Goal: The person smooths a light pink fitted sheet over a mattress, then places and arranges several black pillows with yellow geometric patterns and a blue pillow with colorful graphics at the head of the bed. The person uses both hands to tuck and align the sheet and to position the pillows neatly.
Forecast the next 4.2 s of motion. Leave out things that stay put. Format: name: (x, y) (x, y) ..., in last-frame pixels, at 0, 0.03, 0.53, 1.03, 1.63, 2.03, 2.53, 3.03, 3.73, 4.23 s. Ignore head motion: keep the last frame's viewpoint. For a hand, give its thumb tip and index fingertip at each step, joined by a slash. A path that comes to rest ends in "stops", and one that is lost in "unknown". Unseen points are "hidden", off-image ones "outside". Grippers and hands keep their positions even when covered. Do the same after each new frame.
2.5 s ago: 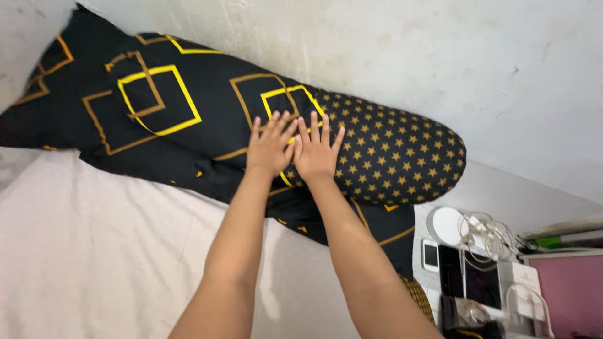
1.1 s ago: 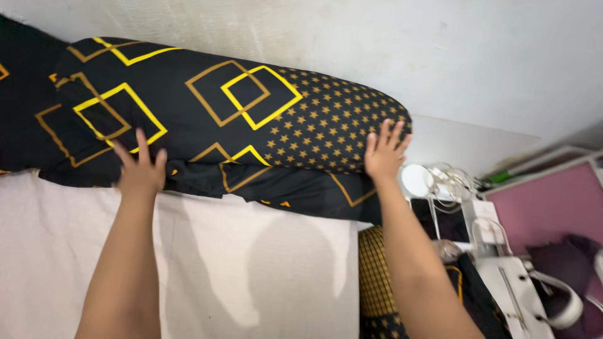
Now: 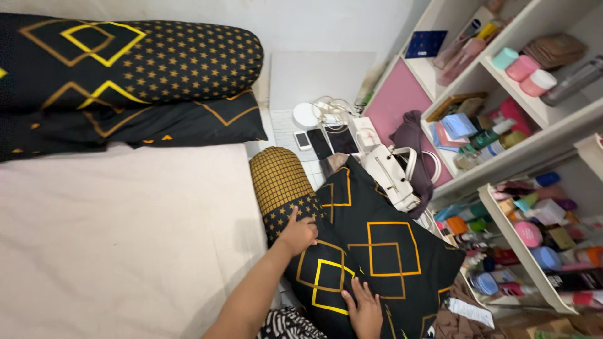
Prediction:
black bolster with gold checkered end: (316, 256) (316, 257) (315, 274) (16, 266) outside outside outside outside outside outside
left hand: (315, 246)/(314, 238) (315, 245)/(314, 241) (317, 246)/(317, 242) (168, 190)/(167, 186) (36, 187)/outside (71, 176)/(51, 160) (42, 186)/(22, 175) (27, 201)/(16, 211) outside outside
right hand: (343, 292)/(356, 279) (343, 292)/(353, 280) (345, 286)/(371, 262) (264, 204)/(259, 196) (57, 173)/(50, 144) (72, 180)/(58, 157) (71, 185)/(70, 155) (113, 178)/(110, 162) (130, 158)/(127, 152) outside

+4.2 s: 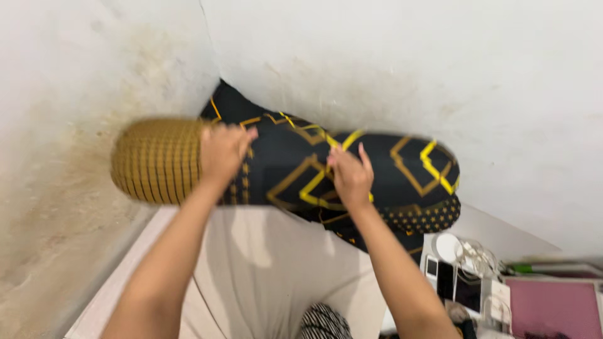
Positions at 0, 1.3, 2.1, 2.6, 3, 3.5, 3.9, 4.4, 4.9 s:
black bolster with gold checkered end: (287, 169) (284, 135) (286, 131) (288, 139) (288, 138) (293, 147) (291, 147) (283, 138) (284, 135)
left hand: (256, 134)/(241, 145) (236, 154)/(254, 125) (259, 80)/(249, 64) (250, 98)/(241, 79) (232, 98)/(211, 76) (232, 107)/(210, 87) (230, 102)/(211, 86) (226, 103)/(207, 91) (315, 141)/(311, 119)
right hand: (332, 159)/(332, 152) (277, 128)/(285, 108) (265, 99)/(272, 83) (254, 109)/(258, 92) (252, 108)/(258, 92) (252, 113)/(258, 95) (252, 114)/(260, 95) (326, 149)/(335, 130) (322, 149)/(330, 131)

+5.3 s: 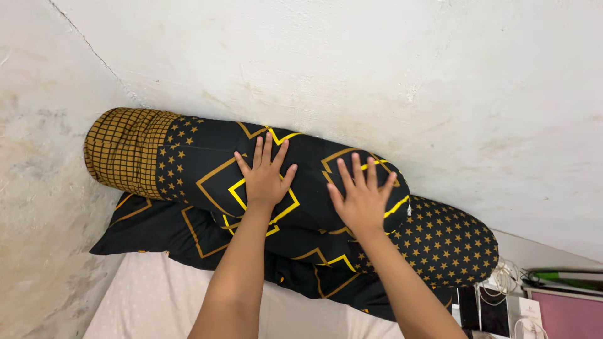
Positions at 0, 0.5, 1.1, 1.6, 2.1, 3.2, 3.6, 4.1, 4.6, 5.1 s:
black bolster with gold checkered end: (247, 171) (239, 141) (254, 168) (175, 266) stops
black pillow with orange squares: hidden hidden outside outside outside outside outside outside outside (162, 283)
left hand: (296, 167)/(287, 141) (282, 177)/(276, 154) (282, 165)/(280, 141) (301, 242)/(290, 214) outside/(549, 337) outside outside outside outside (100, 273)/(90, 253)
right hand: (329, 185)/(340, 160) (319, 192)/(330, 172) (320, 185)/(335, 162) (287, 251)/(302, 225) outside outside outside outside outside (112, 306)/(105, 275)

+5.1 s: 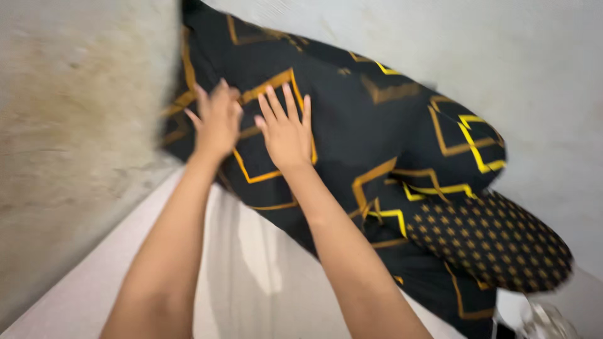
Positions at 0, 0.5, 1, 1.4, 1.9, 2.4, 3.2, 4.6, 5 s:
black pillow with orange squares: (278, 132) (257, 117) (247, 123) (249, 130) (233, 141) (240, 146) (250, 159) (246, 167) (245, 178)
left hand: (240, 107)/(236, 93) (243, 88)/(234, 61) (261, 98)/(259, 72) (204, 123)/(186, 133) (181, 113)/(186, 130) (230, 104)/(218, 81) (201, 119)/(188, 98) (223, 168)/(221, 144) (217, 183)/(211, 159)
right hand: (251, 123)/(255, 99) (245, 91)/(248, 63) (253, 120)/(262, 94) (254, 117)/(260, 104) (262, 105)/(267, 104) (239, 104)/(252, 82) (297, 156)/(308, 135) (224, 186)/(229, 162) (226, 204)/(232, 182)

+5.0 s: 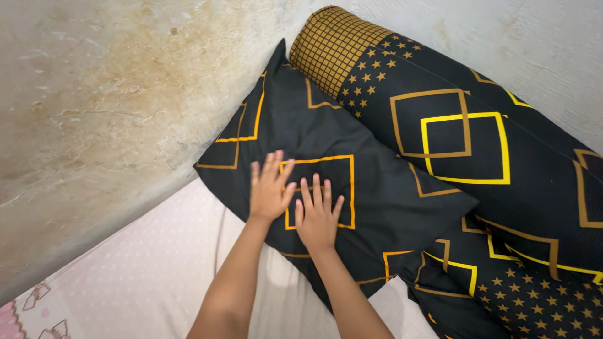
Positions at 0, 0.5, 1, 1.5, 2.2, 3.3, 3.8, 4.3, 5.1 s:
black pillow with orange squares: (320, 179) (313, 186) (325, 166) (346, 174) (433, 193) stops
left hand: (293, 182)/(288, 157) (251, 168)/(226, 148) (341, 130)/(345, 110) (314, 123)/(303, 99) (358, 190)/(348, 170) outside outside outside (301, 289)/(297, 280)
right hand: (300, 204)/(307, 181) (325, 232)/(334, 213) (344, 146)/(355, 125) (393, 198)/(416, 181) (370, 219)/(388, 200) unknown

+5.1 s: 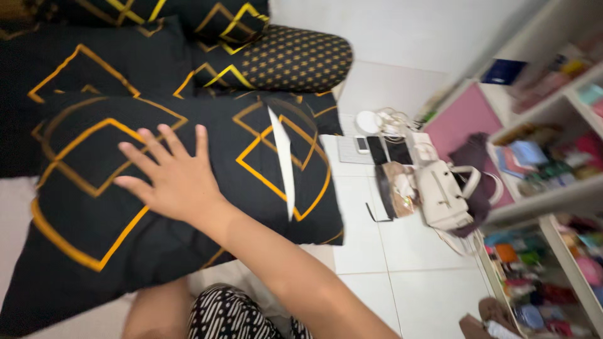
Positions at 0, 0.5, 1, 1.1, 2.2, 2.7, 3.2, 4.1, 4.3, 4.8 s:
black pillow with orange squares and white slit: (184, 193) (200, 211) (216, 216) (224, 209) (254, 108) (270, 113) (281, 104) (267, 116) (264, 111) (267, 103)
left hand: (140, 268)/(136, 266) (78, 217)/(65, 208) (119, 173)/(88, 206) (110, 167)/(94, 185) (185, 96)/(160, 89) (191, 113)/(169, 105) (279, 72)/(271, 41) (247, 87)/(236, 64) (236, 91)/(217, 67) (232, 84)/(211, 60)
right hand: (130, 188)/(132, 150) (180, 202)/(176, 178) (294, 152)/(297, 166) (320, 146)/(313, 151) (323, 120)/(349, 111) (335, 128)/(357, 119) (290, 79)/(303, 51) (258, 89)/(262, 67) (276, 99)/(280, 77) (290, 91)/(299, 68)

